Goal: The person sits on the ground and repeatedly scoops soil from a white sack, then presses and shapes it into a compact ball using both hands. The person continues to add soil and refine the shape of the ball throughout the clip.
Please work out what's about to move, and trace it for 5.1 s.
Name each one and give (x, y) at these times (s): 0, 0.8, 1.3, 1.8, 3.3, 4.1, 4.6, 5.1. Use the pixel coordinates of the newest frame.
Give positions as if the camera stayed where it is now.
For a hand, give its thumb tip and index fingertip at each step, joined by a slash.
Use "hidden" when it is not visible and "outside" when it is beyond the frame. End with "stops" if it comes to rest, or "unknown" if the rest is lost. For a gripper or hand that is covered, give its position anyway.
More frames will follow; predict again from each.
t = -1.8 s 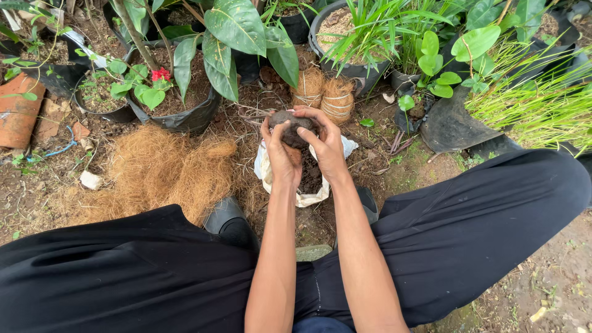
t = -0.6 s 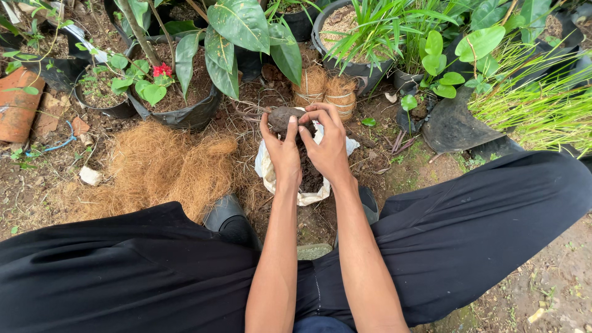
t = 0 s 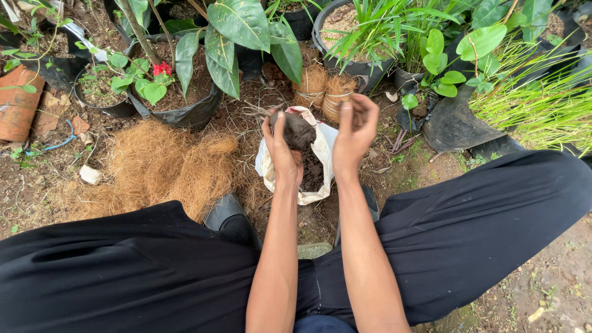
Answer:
dark soil ball with plant stems: (294, 130) (308, 135) (304, 134) (294, 140) (308, 126) (296, 139) (285, 136) (299, 127)
left hand: (280, 116)/(272, 110) (298, 112)/(303, 104) (300, 116)/(302, 113) (277, 116)/(284, 119) (317, 119)/(289, 102) (268, 111)/(294, 117) (259, 115)/(281, 119) (304, 114)/(296, 111)
right hand: (345, 105)/(353, 95) (329, 111)/(321, 103) (326, 112)/(314, 108) (318, 112)/(302, 105) (339, 111)/(322, 100) (315, 113)/(296, 106) (281, 135)/(284, 104) (325, 113)/(305, 101)

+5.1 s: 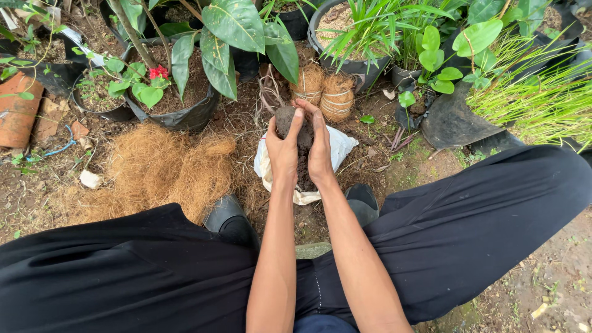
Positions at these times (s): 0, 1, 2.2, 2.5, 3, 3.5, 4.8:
dark soil ball with plant stems: (293, 128) (294, 137) (284, 135) (280, 136) stops
left hand: (298, 115)/(291, 112) (287, 113)/(287, 111) (260, 117)/(276, 114) (253, 117)/(276, 116) (263, 109)/(278, 111) (250, 109)/(277, 108) (250, 118)/(276, 116)
right hand: (319, 113)/(299, 102) (321, 116)/(301, 105) (300, 119)/(280, 107) (286, 130)/(277, 115) (278, 143)/(278, 113) (288, 137)/(289, 109) (285, 135)/(284, 108)

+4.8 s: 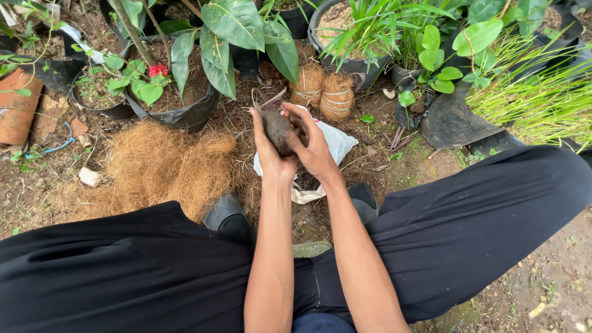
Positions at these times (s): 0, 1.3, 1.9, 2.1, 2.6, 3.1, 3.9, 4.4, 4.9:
dark soil ball with plant stems: (279, 132) (283, 130) (281, 134) (280, 133) (287, 134) (286, 136) (294, 137) (286, 134) (285, 131)
left hand: (251, 116)/(276, 115) (261, 110)/(283, 113) (265, 111)/(278, 116) (263, 113)/(277, 115) (264, 112)/(282, 109) (278, 113)/(280, 111) (292, 115)/(292, 112) (282, 114)/(278, 111) (264, 112)/(281, 110)
right hand: (285, 134)/(285, 106) (291, 124)/(285, 107) (286, 127)/(281, 112) (276, 138)/(276, 111) (320, 112)/(305, 102) (301, 117)/(287, 110) (329, 109)/(320, 82) (322, 112)/(309, 106) (294, 122)/(294, 109)

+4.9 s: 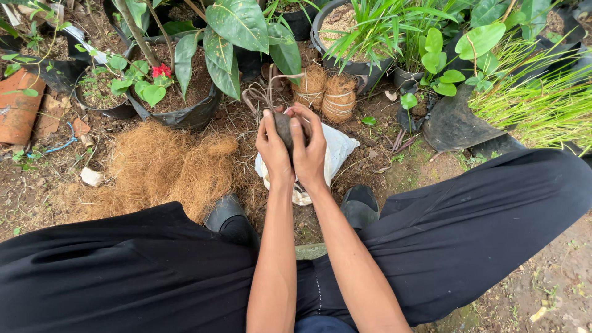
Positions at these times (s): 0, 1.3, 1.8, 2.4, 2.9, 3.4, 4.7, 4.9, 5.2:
dark soil ball with plant stems: (287, 131) (299, 138) (288, 143) (294, 141) (293, 143) (286, 140) stops
left hand: (266, 113)/(283, 110) (291, 116)/(305, 122) (272, 114)/(283, 119) (263, 116)/(285, 114) (287, 117)/(295, 118) (263, 115)/(274, 120) stops
right hand: (296, 123)/(295, 109) (311, 124)/(310, 108) (296, 127)/(289, 114) (334, 111)/(305, 98) (307, 125)/(300, 105) (301, 138)/(294, 126) (298, 137)/(299, 137) (300, 136)/(302, 134) (299, 141)/(297, 134)

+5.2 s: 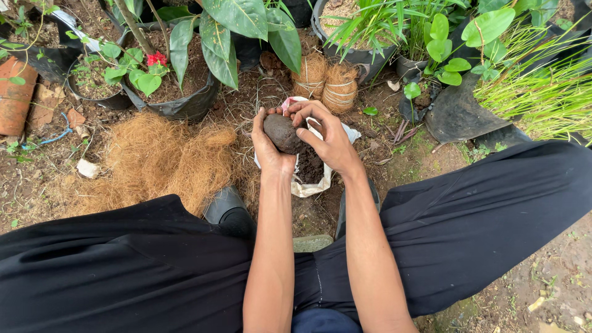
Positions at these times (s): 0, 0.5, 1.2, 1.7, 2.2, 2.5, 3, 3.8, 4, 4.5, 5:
left hand: (260, 109)/(270, 112) (262, 110)/(272, 113) (262, 113)/(270, 115) (263, 110)/(271, 114) (260, 110)/(269, 114) (261, 111)/(270, 114) (260, 110)/(270, 113) (262, 112)/(270, 114) (260, 112)/(268, 113) (269, 107)/(267, 110) (282, 112)/(270, 110)
right hand: (299, 134)/(298, 127) (299, 130)/(300, 128) (299, 127)/(301, 126) (373, 104)/(398, 98) (298, 132)/(297, 118) (297, 136)/(297, 125) (301, 128)/(303, 123) (305, 128)/(325, 129) (308, 123)/(307, 114) (301, 126)/(301, 121) (309, 123)/(314, 120)

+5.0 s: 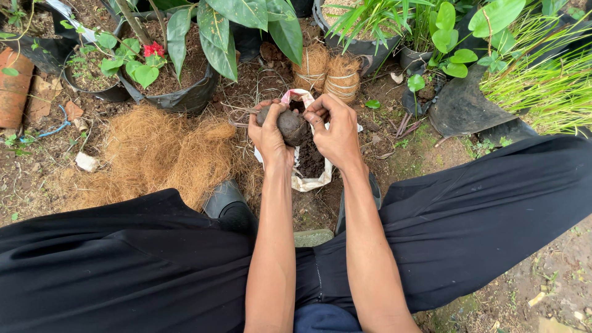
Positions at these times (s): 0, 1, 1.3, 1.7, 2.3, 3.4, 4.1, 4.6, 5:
dark soil ball with plant stems: (290, 127) (289, 127) (291, 127) (290, 126) (263, 124) (277, 124) (279, 123) (276, 123) (273, 124)
left hand: (281, 105)/(268, 103) (281, 104)/(273, 101) (283, 103)/(276, 98) (281, 103)/(274, 98) (251, 103)/(250, 100) (272, 107)/(260, 94) (276, 109)/(262, 88) (273, 106)/(259, 90) (262, 107)/(252, 92)
right hand: (308, 117)/(313, 113) (304, 109)/(317, 94) (314, 105)/(327, 97) (322, 105)/(335, 99) (405, 84)/(418, 76) (294, 119)/(294, 117) (296, 126)/(294, 106) (296, 121)/(285, 116) (293, 135)/(277, 121)

